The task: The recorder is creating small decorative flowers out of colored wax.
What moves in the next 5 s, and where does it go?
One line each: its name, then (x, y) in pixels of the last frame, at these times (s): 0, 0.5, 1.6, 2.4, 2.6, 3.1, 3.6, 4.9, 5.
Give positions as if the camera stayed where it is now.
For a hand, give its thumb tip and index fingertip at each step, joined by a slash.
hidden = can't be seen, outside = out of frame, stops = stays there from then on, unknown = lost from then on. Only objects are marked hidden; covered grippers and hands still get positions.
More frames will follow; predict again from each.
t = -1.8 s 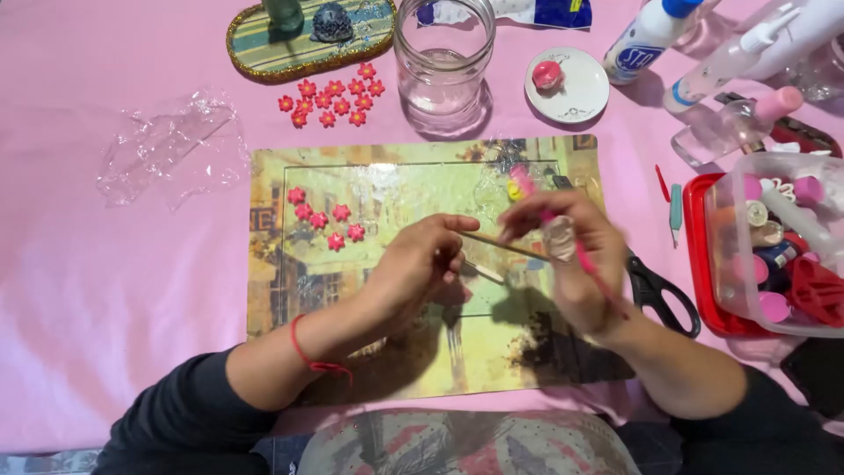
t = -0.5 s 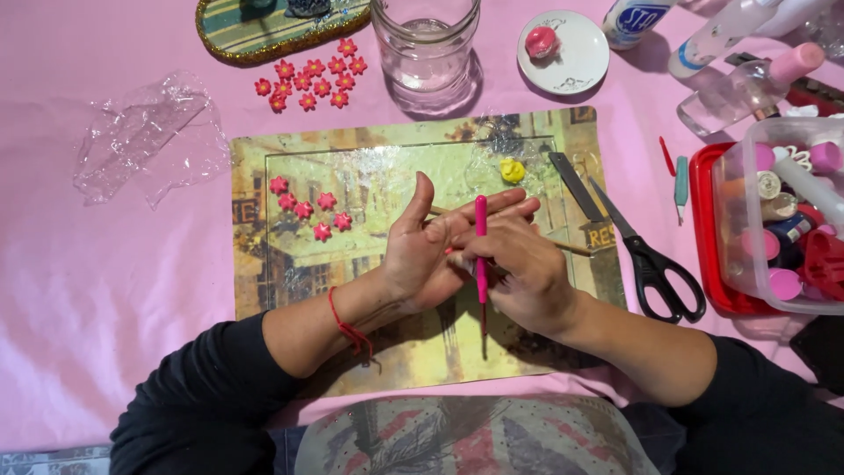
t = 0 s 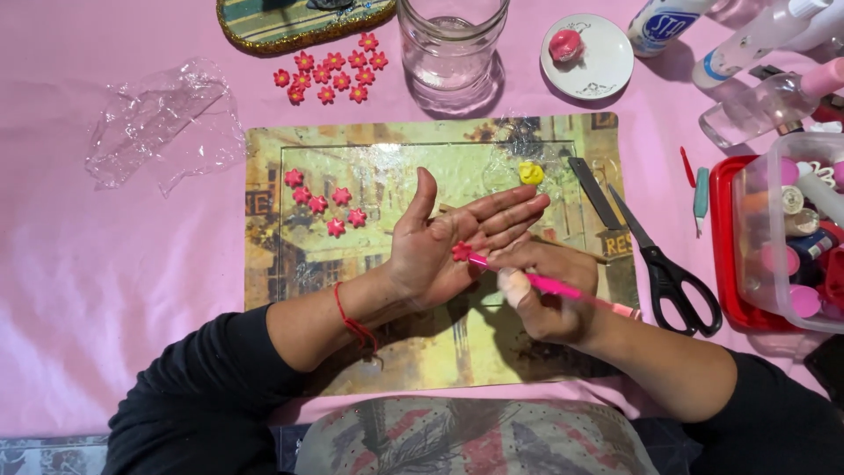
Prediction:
small red wax flower: (460, 251) (462, 256) (464, 253) (458, 248) (458, 250) (455, 246) (464, 258) (451, 236) (453, 235)
pink crochet hook: (551, 286) (539, 284) (536, 287) (539, 295) (534, 293) (544, 290) (514, 259) (527, 273) (525, 272)
left hand: (414, 167)/(531, 189) (421, 174)/(537, 198) (425, 175)/(533, 190) (416, 172)/(527, 182) (417, 176)/(530, 185) (412, 170)/(518, 177) (423, 175)/(512, 171) (394, 175)/(500, 162) (395, 174)/(504, 162)
right hand: (502, 275)/(493, 264) (487, 270)/(491, 258) (489, 267)/(490, 260) (491, 281)/(493, 265) (487, 284)/(488, 265) (496, 274)/(500, 259) (471, 250)/(475, 254) (490, 256)/(494, 248) (488, 255)/(492, 245)

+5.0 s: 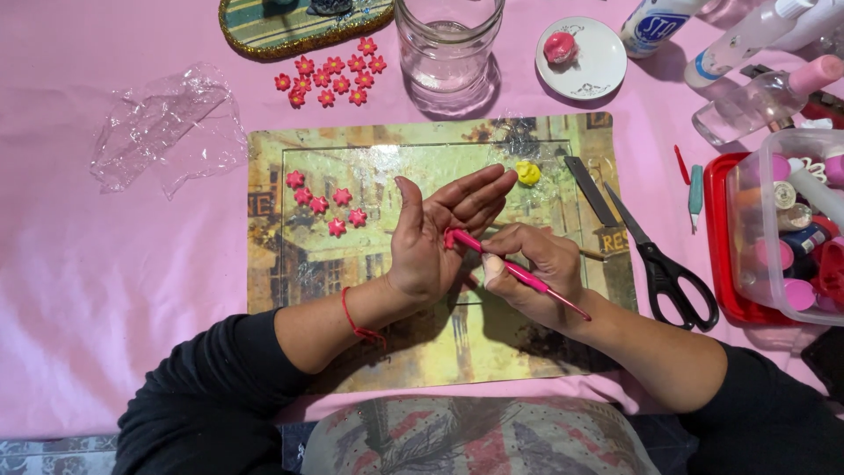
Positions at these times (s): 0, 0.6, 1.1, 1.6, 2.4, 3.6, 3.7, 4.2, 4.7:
small red wax flower: (450, 239) (449, 239) (464, 251) (460, 244) (457, 247) (468, 251) (463, 245) stops
pink crochet hook: (521, 274) (543, 280) (513, 253) (562, 274) (513, 296) (523, 266) (571, 262) (533, 272) (563, 258)
left hand: (392, 179)/(498, 167) (392, 166)/(493, 156) (409, 181)/(495, 160) (411, 167)/(519, 175) (408, 171)/(519, 171) (436, 180)/(524, 189) (426, 174)/(522, 182) stops
right hand: (484, 258)/(488, 248) (511, 272)/(502, 249) (471, 241)/(478, 247) (549, 275)/(517, 235) (473, 275)/(467, 265) (481, 257)/(492, 237) (522, 262)/(508, 245) (494, 259)/(497, 253) (524, 242)/(514, 240)

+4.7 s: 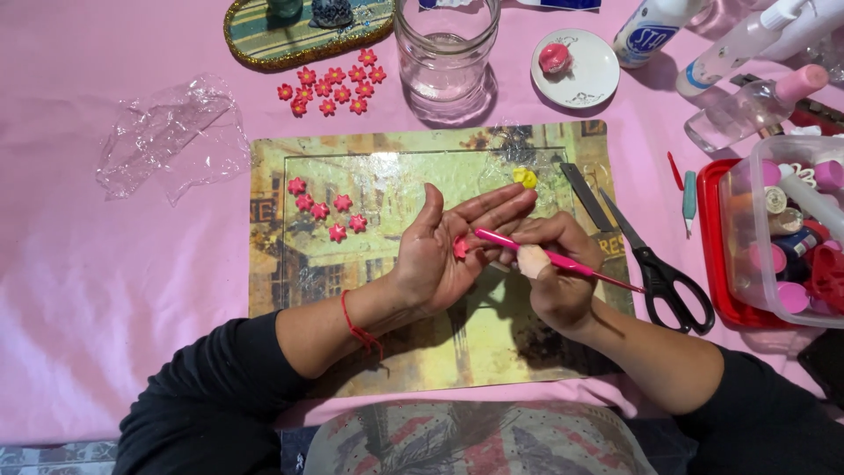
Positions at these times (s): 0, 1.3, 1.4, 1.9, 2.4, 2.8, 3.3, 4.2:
small red wax flower: (460, 248) (466, 260) (467, 255) (466, 255) (482, 226) (463, 214) (453, 234) (454, 247)
pink crochet hook: (559, 260) (542, 275) (569, 268) (512, 264) (540, 223) (576, 198) (560, 219) (553, 218)
long wooden stick: (585, 260) (585, 260) (585, 260) (585, 260) (585, 260) (585, 260) (585, 260) (550, 227)
left hand: (423, 179)/(518, 186) (437, 186)/(531, 203) (434, 183)/(530, 199) (405, 179)/(504, 178) (490, 233)/(484, 210) (465, 213)/(464, 194) (450, 228)/(453, 221) (447, 230)/(458, 231)
right hand: (520, 244)/(511, 242) (500, 262)/(501, 261) (527, 255)/(521, 255) (468, 256)/(476, 259) (498, 218)/(504, 208) (553, 204)/(590, 228) (570, 237)/(576, 231) (537, 210)/(524, 207)

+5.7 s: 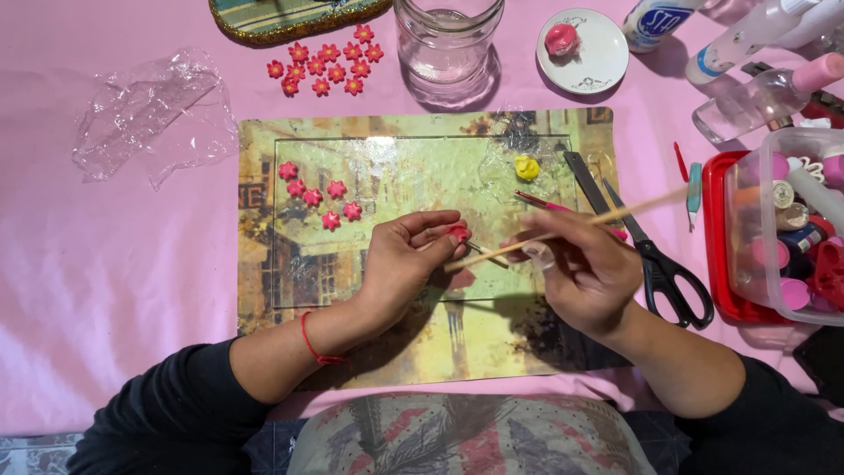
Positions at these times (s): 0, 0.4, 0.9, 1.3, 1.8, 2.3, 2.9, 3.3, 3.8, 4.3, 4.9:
long wooden stick: (567, 228) (576, 272) (561, 276) (546, 285) (585, 288) (515, 226) (484, 211) stops
needle tool with cream handle: (487, 253) (487, 253) (487, 253) (487, 253) (487, 253) (487, 253) (487, 253) (485, 253) (499, 230) (487, 235) (490, 233)
right hand: (528, 246)/(533, 217) (524, 261)/(518, 263) (519, 261)/(499, 264) (515, 275)/(491, 272) (535, 291)/(533, 281) (514, 240)/(517, 220) (565, 192)/(552, 181) (495, 266)/(494, 247) (503, 231)/(505, 218) (491, 234)/(482, 227) (500, 224)/(491, 230)

